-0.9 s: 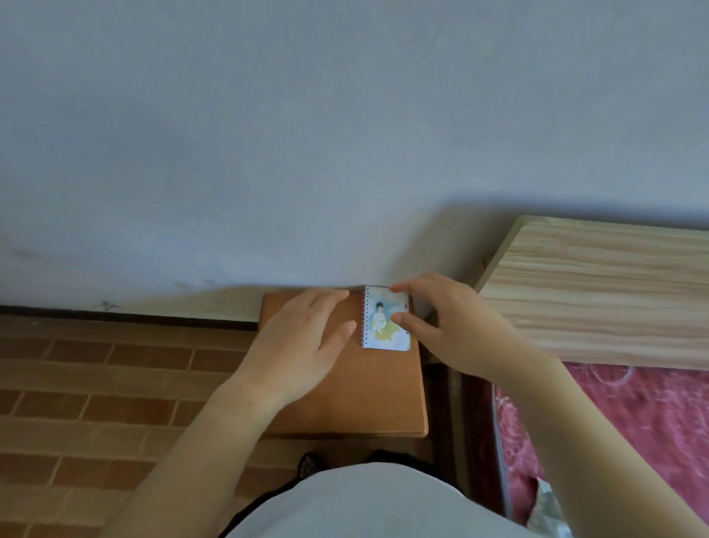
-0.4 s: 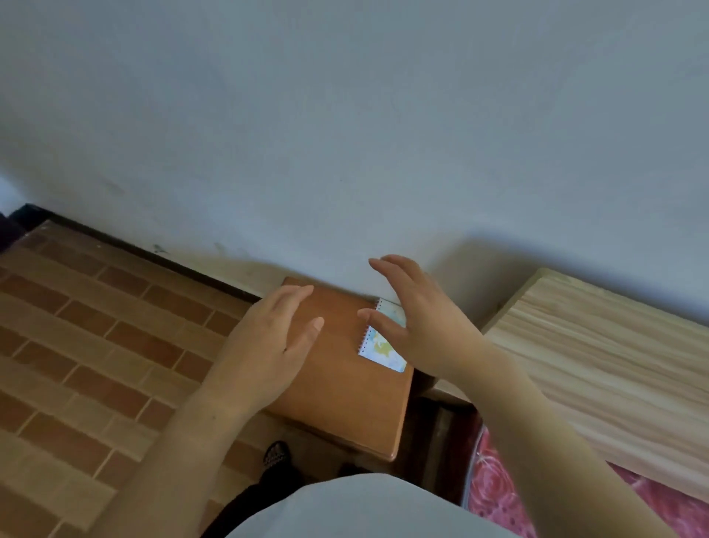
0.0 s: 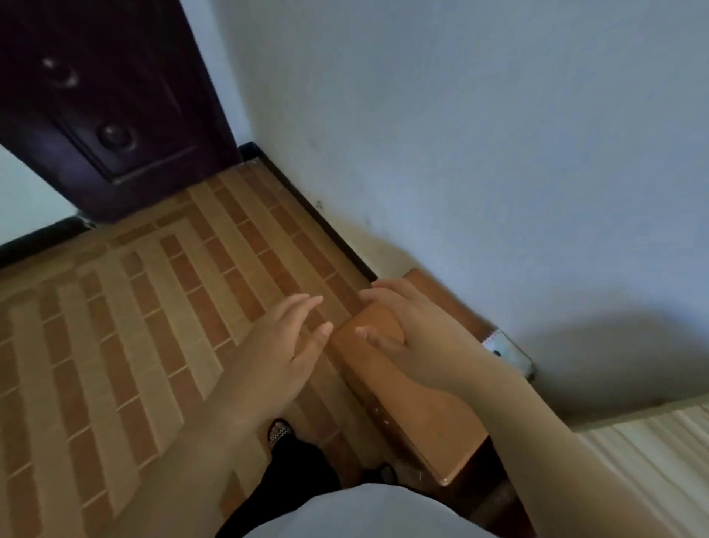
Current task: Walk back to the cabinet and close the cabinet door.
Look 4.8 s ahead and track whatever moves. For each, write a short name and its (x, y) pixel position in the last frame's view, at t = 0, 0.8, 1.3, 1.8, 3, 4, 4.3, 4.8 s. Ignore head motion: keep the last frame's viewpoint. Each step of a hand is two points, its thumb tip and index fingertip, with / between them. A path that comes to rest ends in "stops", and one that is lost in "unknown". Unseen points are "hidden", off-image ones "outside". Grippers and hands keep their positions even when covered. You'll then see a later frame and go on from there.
left hand: (332, 322)/(328, 287) outside outside outside unknown
right hand: (353, 327)/(353, 284) outside outside outside unknown

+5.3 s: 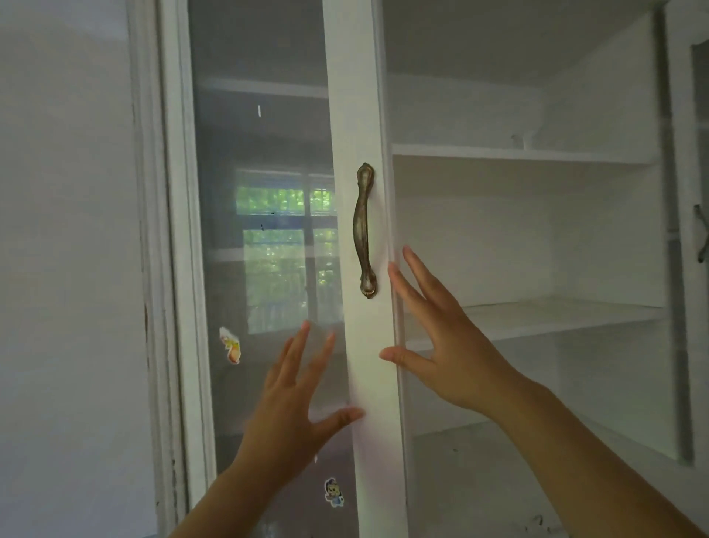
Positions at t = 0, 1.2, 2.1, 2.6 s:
white glass-paneled cabinet door: (286, 288) (318, 278) (303, 281) (308, 279)
left hand: (363, 417)/(333, 330) (358, 360)/(348, 297) (349, 364)/(341, 301) (361, 335)/(349, 294)
right hand: (376, 353)/(387, 261) (381, 350)/(397, 281) (374, 344)/(383, 282) (379, 336)/(384, 280)

